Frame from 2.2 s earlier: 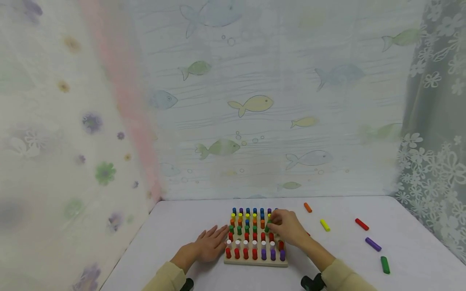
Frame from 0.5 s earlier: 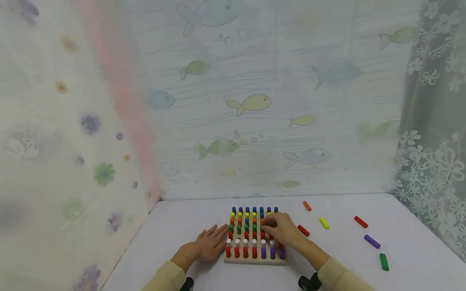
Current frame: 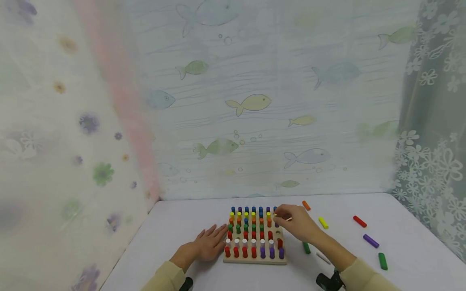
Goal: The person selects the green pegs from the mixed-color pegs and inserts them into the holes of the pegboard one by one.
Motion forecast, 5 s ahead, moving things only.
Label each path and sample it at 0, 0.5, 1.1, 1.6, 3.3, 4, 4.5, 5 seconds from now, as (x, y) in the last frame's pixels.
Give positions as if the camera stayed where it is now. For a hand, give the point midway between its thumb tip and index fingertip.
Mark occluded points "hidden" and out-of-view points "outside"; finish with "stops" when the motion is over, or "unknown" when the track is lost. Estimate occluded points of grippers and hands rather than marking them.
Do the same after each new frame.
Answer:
green peg: (382, 261) (382, 261) (382, 261) (382, 261) hidden (341, 235) (321, 227) (306, 223)
right hand: (271, 217) (283, 215) (303, 213) (333, 215) unknown

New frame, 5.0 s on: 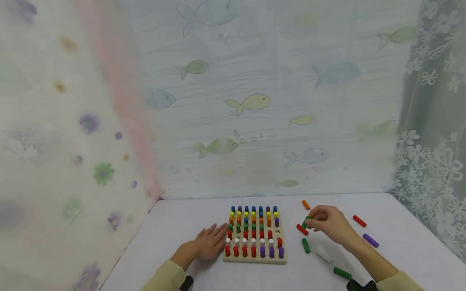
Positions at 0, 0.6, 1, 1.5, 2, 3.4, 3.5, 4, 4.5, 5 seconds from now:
green peg: (306, 222) (294, 221) (284, 223) (275, 226) (272, 228) stops
right hand: (304, 220) (293, 219) (282, 220) (273, 223) (270, 225) (267, 228) (268, 227) (280, 221) (297, 225) (303, 233)

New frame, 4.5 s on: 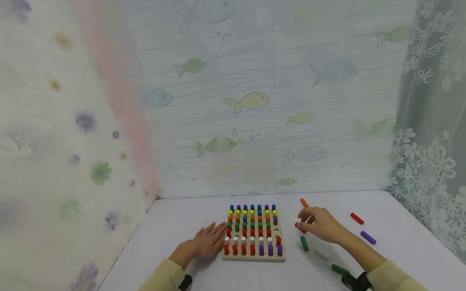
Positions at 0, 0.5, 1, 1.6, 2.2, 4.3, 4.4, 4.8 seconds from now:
green peg: (304, 243) (304, 243) (304, 243) (300, 242) (296, 237) (279, 228) stops
right hand: (295, 223) (302, 231) (299, 237) (295, 238) (292, 231) (278, 223) stops

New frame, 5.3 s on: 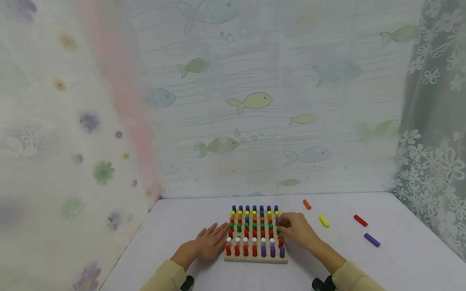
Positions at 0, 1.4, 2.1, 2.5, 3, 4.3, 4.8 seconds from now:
green peg: (344, 273) (344, 273) (344, 273) (344, 273) (343, 273) (317, 238) (303, 230)
right hand: (275, 228) (303, 225) (324, 242) (329, 253) (335, 268) (314, 237) (300, 229)

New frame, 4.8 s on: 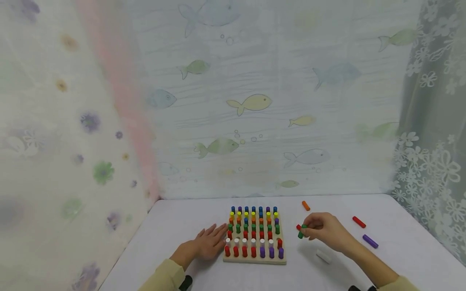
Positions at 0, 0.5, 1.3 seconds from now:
green peg: (302, 231) (286, 230) (280, 233)
right hand: (299, 230) (283, 228) (277, 233)

